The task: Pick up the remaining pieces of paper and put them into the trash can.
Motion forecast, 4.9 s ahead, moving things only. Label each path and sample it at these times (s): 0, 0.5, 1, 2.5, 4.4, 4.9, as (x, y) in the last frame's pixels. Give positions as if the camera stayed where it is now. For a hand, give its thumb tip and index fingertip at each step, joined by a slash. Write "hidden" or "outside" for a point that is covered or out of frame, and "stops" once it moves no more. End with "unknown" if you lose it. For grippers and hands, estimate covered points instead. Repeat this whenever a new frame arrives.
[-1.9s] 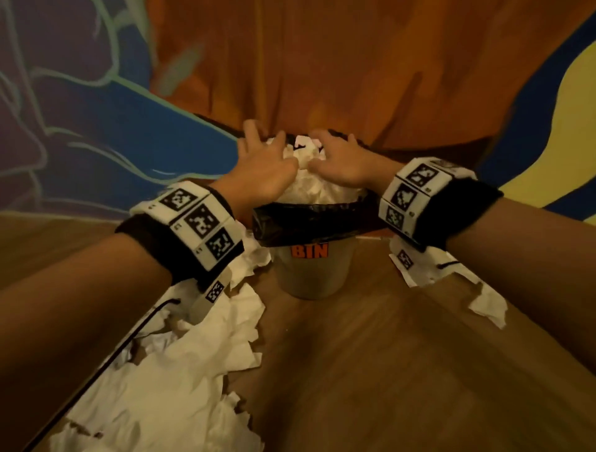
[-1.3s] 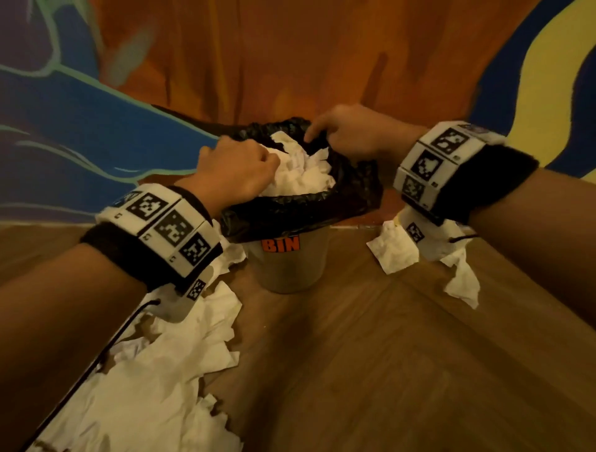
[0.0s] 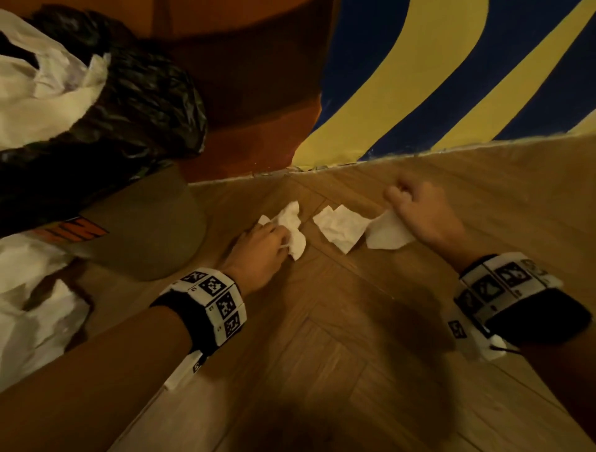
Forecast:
small white tissue piece: (287, 228) (247, 261) outside hidden hidden hidden
torn white tissue scraps: (365, 229) (324, 261) hidden hidden hidden hidden
left hand: (288, 244)/(289, 240) (256, 285)/(239, 283) outside unknown
right hand: (385, 185)/(384, 198) (324, 263)/(322, 250) outside unknown

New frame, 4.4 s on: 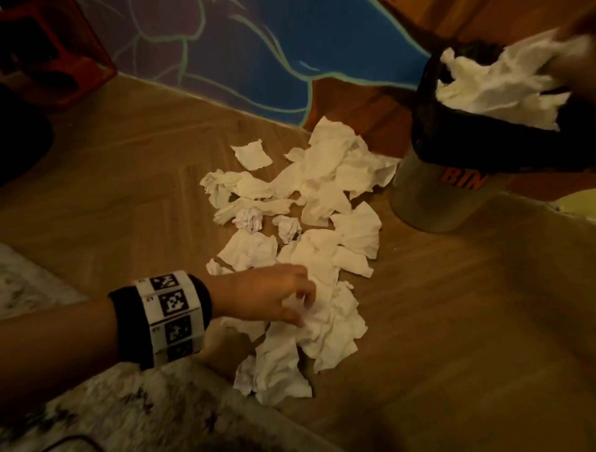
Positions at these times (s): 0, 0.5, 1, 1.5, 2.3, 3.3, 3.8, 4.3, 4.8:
crumpled paper ball: (245, 375) (245, 375) (245, 375) (191, 313) (268, 137) (496, 93) hidden hidden hidden
wrinkled white tissue sheet: (335, 326) (335, 326) (335, 326) (325, 339) (539, 63) (530, 99) hidden hidden hidden
large white tissue piece: (277, 363) (267, 331) (255, 295) (248, 297) stops
folded white tissue piece: hidden hidden hidden (350, 303) (350, 303) (350, 303) (350, 303) (350, 303) (338, 302)

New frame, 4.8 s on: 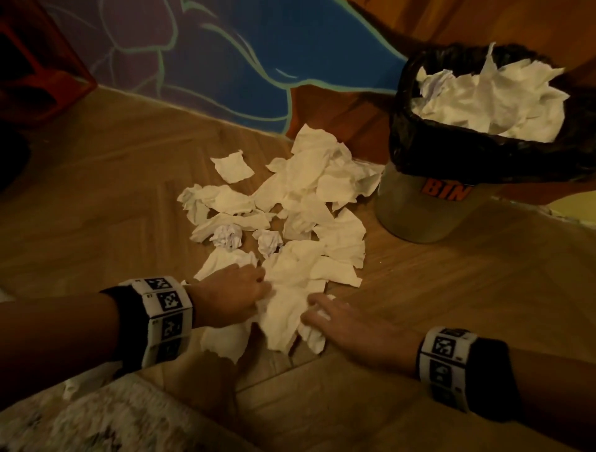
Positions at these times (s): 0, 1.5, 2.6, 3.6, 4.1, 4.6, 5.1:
large white tissue piece: (226, 337) (226, 337) (226, 337) (258, 275) (350, 92) outside (469, 75)
folded white tissue piece: (317, 326) (507, 99) (517, 110) hidden hidden hidden hidden
flat white tissue piece: (275, 312) (506, 31) (475, 93) hidden hidden hidden hidden
long white tissue strip: hidden (298, 275) (298, 275) (295, 281) (421, 141) (515, 92) (513, 110)
left hand: (260, 303)/(269, 291) (462, 37)/(466, 23) (326, 148)/(332, 137) (261, 291)/(264, 270) (363, 60)/(359, 55) outside (465, 104)/(450, 113)
right hand: (327, 331)/(297, 313) (518, 120)/(524, 111) (518, 82)/(487, 95) (307, 291)/(305, 293) (477, 43)/(476, 40) (565, 75)/(572, 37) (515, 78)/(507, 47)

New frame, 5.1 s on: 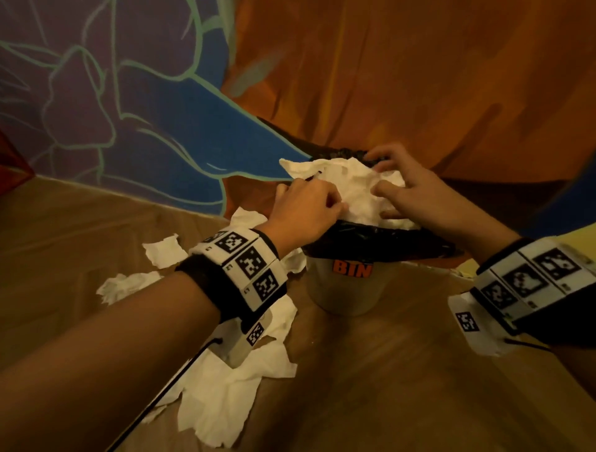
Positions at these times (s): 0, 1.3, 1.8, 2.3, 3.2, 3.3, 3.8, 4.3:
torn white tissue sheet: (222, 396) (222, 396) (249, 403) (333, 183) (379, 204) (364, 206) hidden hidden
creased white tissue piece: (144, 375) (144, 375) (186, 383) (236, 208) (339, 184) (326, 188) hidden hidden
left hand: (344, 199)/(337, 206) (188, 413)/(218, 370) (192, 367)/(208, 352) (250, 200)/(245, 193) (357, 203)/(353, 213) (352, 214)/(342, 220) (251, 194)/(252, 204) (166, 318)/(170, 315)
right hand: (370, 182)/(361, 160) (218, 360)/(211, 344) (248, 412)/(248, 400) (335, 187)/(336, 171) (351, 185)/(353, 154) (333, 190)/(333, 165) (354, 225)/(358, 224) (262, 155)/(281, 152)

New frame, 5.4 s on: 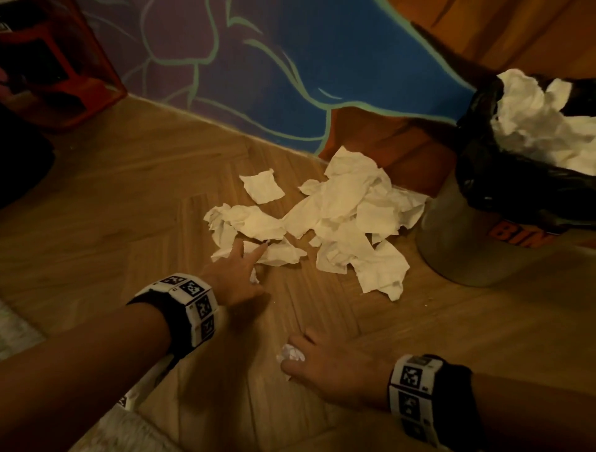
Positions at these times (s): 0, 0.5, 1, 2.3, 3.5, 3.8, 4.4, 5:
crumpled paper ball: (252, 275) (269, 287) (355, 192) outside hidden hidden hidden hidden
crumpled paper ball: (292, 355) (381, 250) (465, 246) hidden hidden hidden hidden hidden
narrow twisted tissue strip: (272, 253) (297, 296) (478, 262) outside hidden hidden hidden hidden
rounded white tissue piece: (382, 268) (368, 273) (433, 251) (590, 172) hidden hidden hidden hidden
ragged crumpled white tissue: (242, 224) (242, 224) hidden hidden (262, 234) (248, 257) (349, 101) outside
long white tissue piece: (338, 252) (338, 252) (338, 252) (338, 252) (338, 252) (335, 254) (417, 141) outside
left hand: (269, 287)/(267, 242) (271, 296)/(278, 273) (368, 209)/(356, 188) outside/(593, 144) (252, 250)/(258, 225) (253, 245)/(257, 238) (338, 95)/(331, 84) outside
right hand: (294, 376)/(282, 360) (370, 272)/(374, 268) (441, 259)/(456, 256) outside/(587, 159) (321, 208)/(317, 209) (318, 275)/(318, 246) (436, 54)/(434, 93) outside

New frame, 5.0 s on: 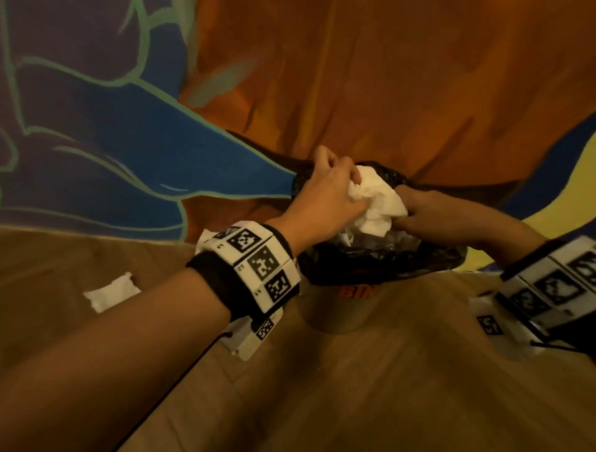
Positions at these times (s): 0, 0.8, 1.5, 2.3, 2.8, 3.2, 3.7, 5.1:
ragged crumpled white tissue: (372, 198) (339, 211) hidden hidden hidden hidden hidden hidden
long white tissue piece: (391, 233) (377, 217) hidden hidden hidden hidden hidden hidden
small square tissue scrap: (112, 293) (112, 293) (135, 304) (183, 194) (343, 140) hidden hidden hidden
large wrinkled tissue sheet: (223, 265) (223, 265) (216, 272) (253, 154) (382, 157) (368, 213) (346, 212) (360, 206)
rectangular white tissue strip: (171, 322) (171, 322) (171, 322) (171, 322) (171, 322) (171, 322) (175, 370) (154, 303)
left hand: (370, 198)/(357, 181) (190, 240)/(195, 239) (129, 317)/(144, 297) (192, 168)/(216, 191) (355, 153)/(357, 153) (308, 206)/(308, 194) (212, 348)/(221, 315) (156, 301)/(147, 300)
right hand: (382, 220)/(387, 213) (341, 202)/(343, 204) (215, 312)/(202, 272) (253, 140)/(247, 120) (361, 174)/(360, 151) (391, 231)/(377, 227) (349, 216)/(358, 219) (234, 296)/(210, 286)

